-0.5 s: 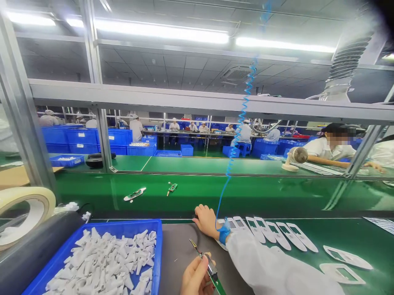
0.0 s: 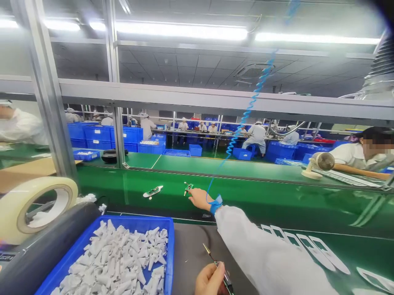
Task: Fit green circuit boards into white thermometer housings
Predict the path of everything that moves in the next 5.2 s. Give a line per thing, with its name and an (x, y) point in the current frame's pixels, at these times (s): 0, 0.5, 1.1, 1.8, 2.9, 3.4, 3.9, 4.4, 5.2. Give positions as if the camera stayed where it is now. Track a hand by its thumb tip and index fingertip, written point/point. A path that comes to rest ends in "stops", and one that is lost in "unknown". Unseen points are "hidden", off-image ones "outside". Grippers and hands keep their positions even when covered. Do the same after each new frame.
green circuit board with probe: (227, 281) (207, 264) (225, 281) (234, 288) (227, 288) (217, 271) hidden hidden (240, 294)
green circuit board with probe: (189, 188) (195, 192) (202, 226) stops
white thermometer housing: (229, 239) (229, 239) (225, 234) (229, 266) (223, 294) (215, 277) hidden hidden outside
white conical probe cap: hidden hidden hidden hidden hidden hidden hidden (180, 231) (249, 263)
left hand: (222, 261)/(226, 272) (199, 245)/(205, 253) (217, 254)/(219, 255) (233, 263)/(234, 259) (223, 255)/(218, 272) (222, 259)/(221, 267) unknown
right hand: (189, 200)/(190, 195) (190, 192)/(190, 191) (236, 249)/(231, 250) (242, 286)/(232, 261) unknown

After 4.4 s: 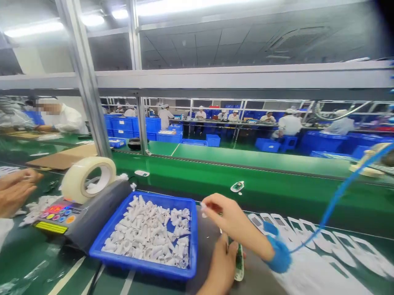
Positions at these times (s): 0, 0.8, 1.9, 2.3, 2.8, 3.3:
green circuit board with probe: hidden (261, 270) (261, 270) (262, 272) (263, 266) (262, 261)
white thermometer housing: hidden (261, 273) (261, 273) (263, 274) (264, 268) (264, 265)
white conical probe cap: (204, 209) (273, 246) (272, 249) (271, 249) (270, 251) (272, 253)
right hand: (205, 208)/(203, 209) (278, 239)/(271, 242) (276, 242)/(269, 245) (275, 241)/(274, 251) (271, 256)/(271, 254) (268, 254)/(277, 261)

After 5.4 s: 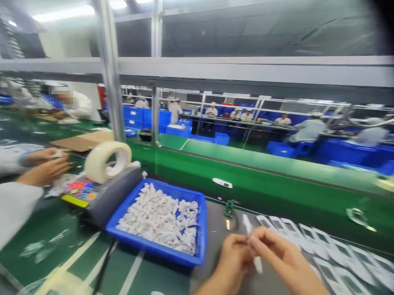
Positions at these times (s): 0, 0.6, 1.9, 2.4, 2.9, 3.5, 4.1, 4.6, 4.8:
white thermometer housing: (254, 248) (269, 247) (273, 243) (264, 248) (264, 249) (262, 248) (263, 244) (273, 249) (272, 249)
white thermometer housing: (222, 183) (222, 183) (222, 183) (222, 183) hidden hidden (254, 224) stops
white conical probe cap: (247, 223) (262, 219) (274, 225) (262, 220) (261, 222) (260, 220) (259, 216) (270, 221) (269, 221)
left hand: (256, 244)/(249, 240) (273, 249)/(266, 245) (277, 254)/(269, 245) (268, 246)/(258, 241) (265, 245)/(258, 240) (265, 244)/(257, 239) (267, 243)/(261, 237) (275, 251)/(270, 244) (275, 251)/(268, 244)
right hand: (248, 241)/(249, 249) (279, 238)/(280, 251) (298, 246)/(304, 264) (277, 205)/(279, 190) (266, 193)/(267, 181) unknown

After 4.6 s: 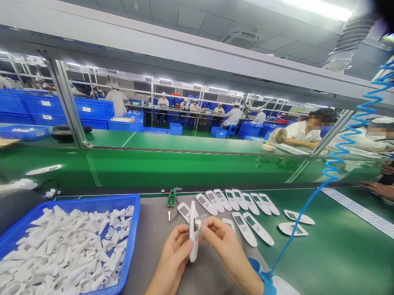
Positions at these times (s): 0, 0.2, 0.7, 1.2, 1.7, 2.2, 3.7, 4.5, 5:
green circuit board with probe: hidden hidden (191, 232) (194, 232) hidden hidden (185, 247) (187, 236) (192, 241)
white thermometer housing: (194, 236) (194, 236) (194, 235) (195, 233) (200, 239) (204, 247) (187, 249) (189, 237) (192, 242)
white conical probe cap: (193, 208) (192, 208) (193, 208) (198, 213) (199, 209) (201, 213) (172, 221) (168, 230) (173, 236)
left hand: (194, 238)/(194, 230) (195, 238)/(193, 230) (197, 239)/(194, 230) (198, 243)/(193, 234) (198, 240)/(199, 234) (201, 245)/(203, 240) (185, 228)/(179, 241) (186, 227)/(179, 230) (191, 233)/(183, 238)
right hand: (202, 225)/(204, 232) (201, 225)/(202, 232) (199, 227)/(200, 234) (198, 227)/(200, 232) (206, 220)/(200, 222) (212, 219)/(203, 231) (188, 265)/(180, 252) (193, 247)/(189, 238) (197, 229)/(193, 237)

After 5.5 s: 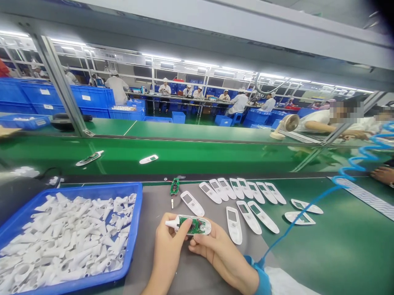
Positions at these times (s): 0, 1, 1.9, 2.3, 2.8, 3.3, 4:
green circuit board with probe: (194, 225) (193, 224) (193, 248) (192, 247) (193, 198) (209, 178) (223, 161)
white thermometer housing: (195, 226) (194, 224) (194, 251) (193, 250) (195, 199) (219, 159) (223, 162)
white conical probe cap: (172, 224) (170, 222) (186, 221) (183, 219) (184, 185) hidden hidden
left hand: (192, 219)/(184, 223) (188, 217)/(183, 219) (196, 226)/(197, 225) (193, 224)/(193, 222) (180, 209)/(176, 206) (183, 214)/(181, 211) (185, 221)/(187, 218)
right hand: (194, 235)/(192, 224) (192, 243)/(190, 221) (194, 239)/(190, 238) (195, 237)/(189, 233) (201, 201)/(201, 207) (199, 162)/(201, 158) (198, 193)/(196, 196)

